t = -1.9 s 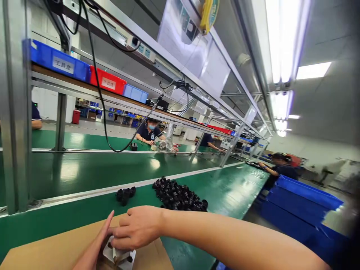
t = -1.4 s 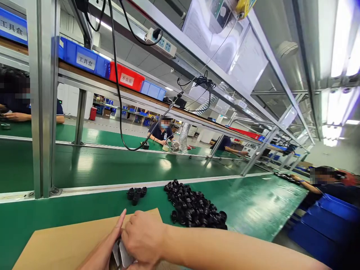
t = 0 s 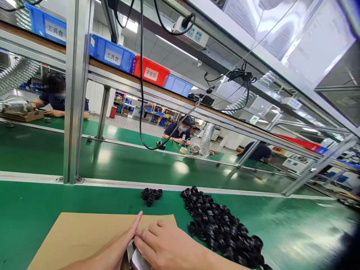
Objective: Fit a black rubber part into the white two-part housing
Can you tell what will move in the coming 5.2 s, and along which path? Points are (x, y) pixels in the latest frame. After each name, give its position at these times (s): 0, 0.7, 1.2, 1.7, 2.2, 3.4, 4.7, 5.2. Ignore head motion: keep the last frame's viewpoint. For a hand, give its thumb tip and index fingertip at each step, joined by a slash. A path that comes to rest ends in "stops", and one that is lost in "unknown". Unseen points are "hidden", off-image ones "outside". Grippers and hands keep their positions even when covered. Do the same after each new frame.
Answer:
white slotted housing base: (131, 255) hidden hidden hidden outside (136, 253) (137, 254) (135, 255)
white square housing cap: (141, 260) (139, 245) (138, 252) (136, 262) (140, 261) (161, 237) (160, 247) (160, 247)
black rubber part: hidden hidden hidden hidden hidden (133, 248) (174, 196) (176, 194)
left hand: outside/(141, 212) (140, 260)/(142, 212) (145, 256)/(143, 214) outside/(142, 212) outside/(139, 208) outside/(138, 205) (137, 250)/(144, 230) (136, 249)/(143, 226)
right hand: (140, 264)/(137, 239) (139, 244)/(144, 240) (143, 255)/(149, 252) (134, 260)/(137, 252) (143, 267)/(139, 250) (172, 252)/(155, 238) (174, 197)/(174, 188) (171, 194)/(174, 188)

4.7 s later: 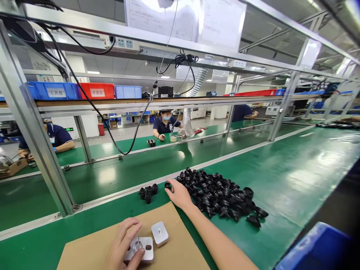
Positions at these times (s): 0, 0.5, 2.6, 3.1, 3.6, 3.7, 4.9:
white slotted housing base: (139, 249) (139, 251) (138, 251) (141, 249) (150, 257) (152, 258) (145, 233)
left hand: (139, 245)/(141, 226) (139, 245)/(141, 224) (138, 236)/(139, 219) (144, 255)/(141, 224) outside/(146, 230) outside/(146, 229) (138, 248)/(138, 219)
right hand: (168, 187)/(166, 179) (165, 185)/(167, 178) (168, 186)/(170, 178) (283, 246)/(274, 227) (215, 217)/(214, 214) (192, 208)/(192, 210) (151, 196)/(154, 204)

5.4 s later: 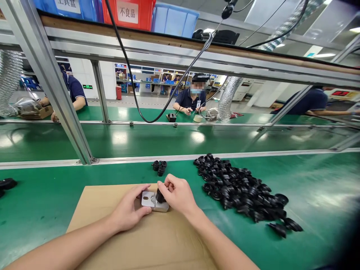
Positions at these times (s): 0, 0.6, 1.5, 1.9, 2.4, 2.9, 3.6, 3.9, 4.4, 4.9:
white square housing cap: hidden hidden hidden hidden (174, 194) (174, 190) (165, 190) (160, 198) (158, 202) (159, 203)
left hand: (147, 207)/(150, 185) (150, 204)/(151, 185) (151, 200)/(151, 183) (150, 201)/(150, 183) (148, 208)/(151, 187) (149, 212)/(154, 191) stops
right hand: (160, 182)/(169, 190) (156, 184)/(165, 193) (160, 197)/(154, 185) (159, 198)/(154, 187) (175, 195)/(171, 180) (187, 200)/(171, 180) (167, 197)/(163, 186) (164, 207)/(155, 193) (160, 220)/(152, 191) (163, 220)/(151, 189)

